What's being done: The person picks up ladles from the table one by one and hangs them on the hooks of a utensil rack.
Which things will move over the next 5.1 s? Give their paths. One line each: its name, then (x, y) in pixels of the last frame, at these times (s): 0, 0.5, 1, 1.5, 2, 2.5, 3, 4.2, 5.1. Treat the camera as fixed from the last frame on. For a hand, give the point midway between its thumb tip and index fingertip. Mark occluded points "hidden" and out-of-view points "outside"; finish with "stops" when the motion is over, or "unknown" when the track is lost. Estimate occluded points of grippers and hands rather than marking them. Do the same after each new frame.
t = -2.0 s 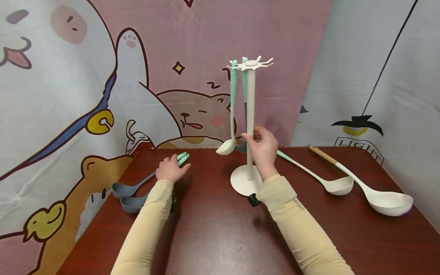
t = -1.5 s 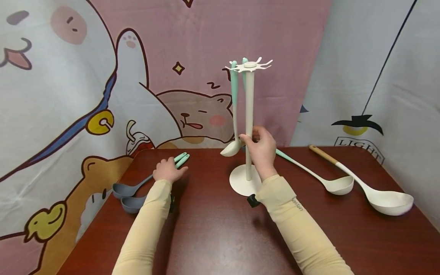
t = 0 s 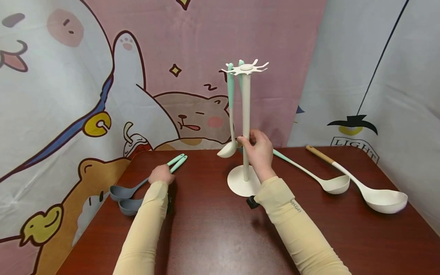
gray spoon-shaped ladle with mint handle: (158, 184) (158, 184) (162, 182) (173, 173) (181, 167) (187, 161) (192, 155) (204, 136) (211, 122)
left hand: (171, 175) (168, 176) (173, 174) (183, 166) (190, 159) (194, 155) (198, 151) (208, 130) (214, 117)

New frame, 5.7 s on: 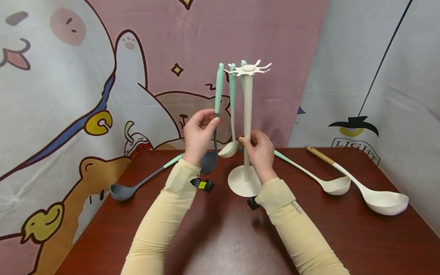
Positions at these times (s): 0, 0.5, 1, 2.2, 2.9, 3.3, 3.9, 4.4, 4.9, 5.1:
gray spoon-shaped ladle with mint handle: (217, 119) (221, 119) (224, 121) (229, 122) stops
left hand: (219, 114) (223, 115) (227, 118) (227, 119) (227, 124) (227, 129) (225, 137) (217, 143) (212, 146) (209, 148)

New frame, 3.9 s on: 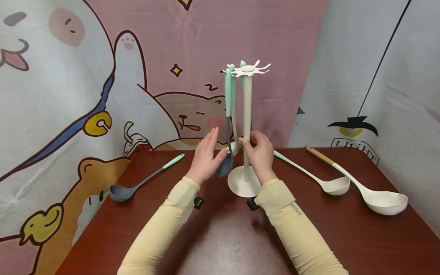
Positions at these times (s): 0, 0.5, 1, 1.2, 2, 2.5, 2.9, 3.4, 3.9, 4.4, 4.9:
left hand: (224, 138) (217, 143) (211, 147) (209, 148) unknown

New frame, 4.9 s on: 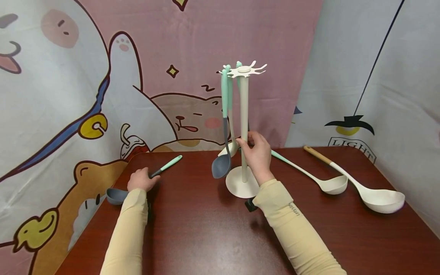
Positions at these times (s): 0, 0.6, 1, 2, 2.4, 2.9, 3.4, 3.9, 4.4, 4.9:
deep gray ladle with mint handle: (144, 181) (144, 181) (144, 181) (159, 169) (168, 163) (174, 157) (178, 151) (183, 143) (187, 138) (197, 135)
left hand: (155, 175) (149, 177) (146, 181) (161, 170) (171, 165) (176, 160) (181, 154) (186, 150) (190, 148) (201, 146)

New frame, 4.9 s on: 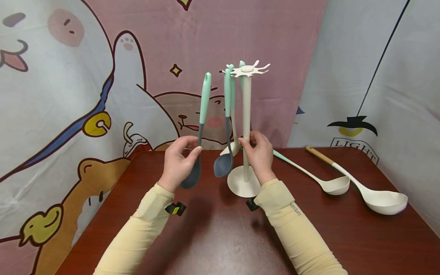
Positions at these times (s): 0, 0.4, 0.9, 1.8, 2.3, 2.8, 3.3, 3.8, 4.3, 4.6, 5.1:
deep gray ladle with mint handle: (200, 134) (209, 131) (216, 131) (226, 132) (228, 134) (230, 135) (232, 134) stops
left hand: (204, 145) (212, 144) (219, 145) (228, 145) (231, 147) (233, 148) (235, 147) (234, 141) (227, 124) (225, 111) (227, 86)

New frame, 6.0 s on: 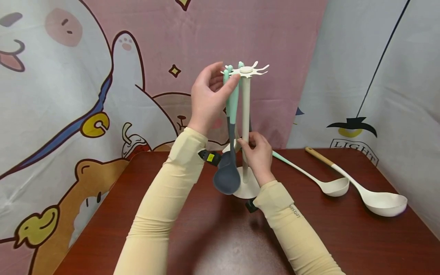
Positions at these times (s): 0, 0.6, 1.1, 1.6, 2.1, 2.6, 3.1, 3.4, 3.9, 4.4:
right hand: (244, 139) (244, 139) (244, 139) (249, 141) (259, 147) (271, 153) (279, 159) (284, 161) (291, 163) (296, 167)

